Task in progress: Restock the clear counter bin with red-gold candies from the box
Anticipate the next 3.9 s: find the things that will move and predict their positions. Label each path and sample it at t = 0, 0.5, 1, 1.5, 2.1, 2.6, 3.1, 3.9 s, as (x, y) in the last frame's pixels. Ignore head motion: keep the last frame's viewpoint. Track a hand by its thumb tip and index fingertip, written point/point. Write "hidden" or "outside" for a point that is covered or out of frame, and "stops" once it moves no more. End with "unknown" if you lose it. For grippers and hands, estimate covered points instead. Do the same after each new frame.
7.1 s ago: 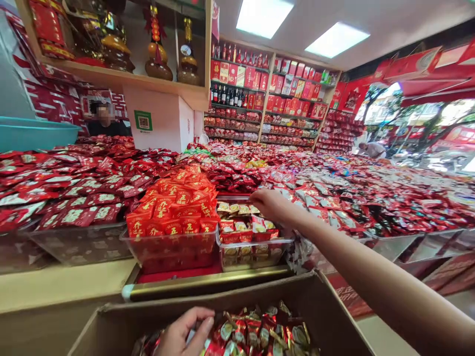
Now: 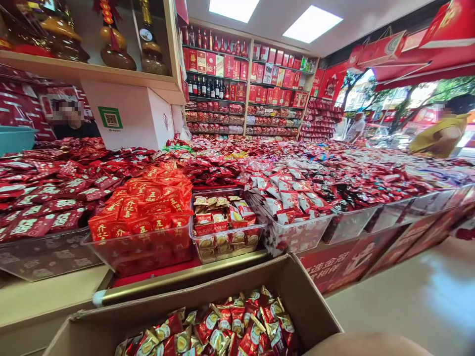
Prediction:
red-gold wrapped candy: hidden (212, 329) (214, 319) (213, 316) hidden hidden hidden hidden
red-gold wrapped candy: hidden hidden hidden hidden (206, 342) (206, 324) (225, 296) hidden

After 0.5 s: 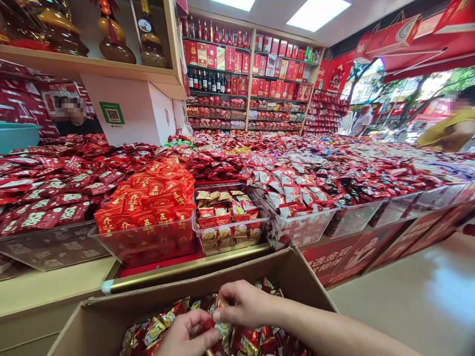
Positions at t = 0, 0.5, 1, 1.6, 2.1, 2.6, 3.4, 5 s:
red-gold wrapped candy: (215, 314) (217, 305) (216, 302) hidden hidden hidden hidden hidden
red-gold wrapped candy: hidden hidden hidden (210, 326) (209, 310) (227, 284) hidden hidden
left hand: (221, 328)/(220, 325) (213, 312)/(216, 304) (209, 303)/(211, 300) (213, 324)/(212, 311) (210, 311)/(202, 281) (226, 289)/(214, 263) (239, 218)/(233, 219) (241, 216)/(242, 212)
right hand: (217, 318)/(218, 311) (216, 290)/(218, 300) (219, 315)/(216, 306) (252, 205)/(250, 208) (243, 213)/(243, 209) (233, 306)/(225, 283) (259, 205)/(253, 203) (255, 215)/(249, 213)

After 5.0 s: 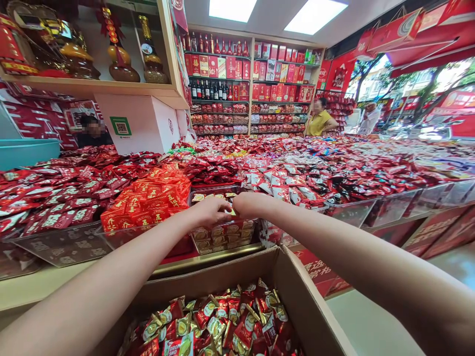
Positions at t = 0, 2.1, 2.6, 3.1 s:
white and red durian candy packet: (180, 346) (202, 283) (201, 284) (203, 291)
red-gold wrapped candy: hidden (193, 303) (181, 323) hidden
left hand: (229, 217)/(232, 214) (202, 310)/(197, 274) (187, 298)/(202, 286) unknown
right hand: (242, 216)/(238, 215) (203, 280)/(201, 281) (211, 266)/(214, 276) (201, 283)/(207, 266)

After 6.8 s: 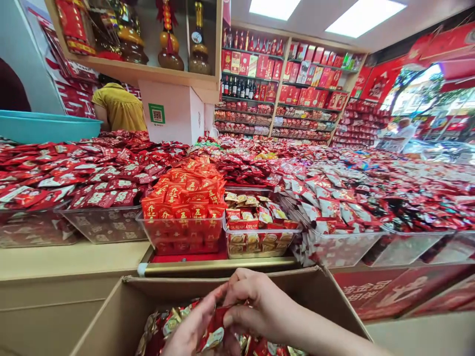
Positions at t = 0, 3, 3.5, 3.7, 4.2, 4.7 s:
right hand: (222, 325)/(223, 323) (242, 260)/(239, 261) unknown

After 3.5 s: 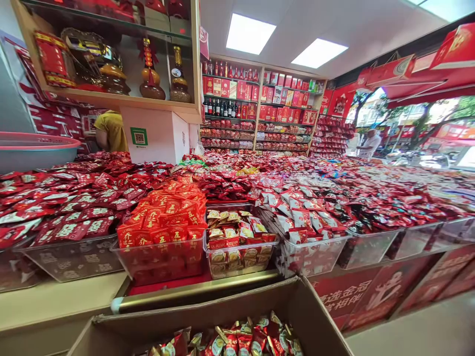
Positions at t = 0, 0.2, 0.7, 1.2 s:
red-gold wrapped candy: hidden hidden (208, 342) (211, 331)

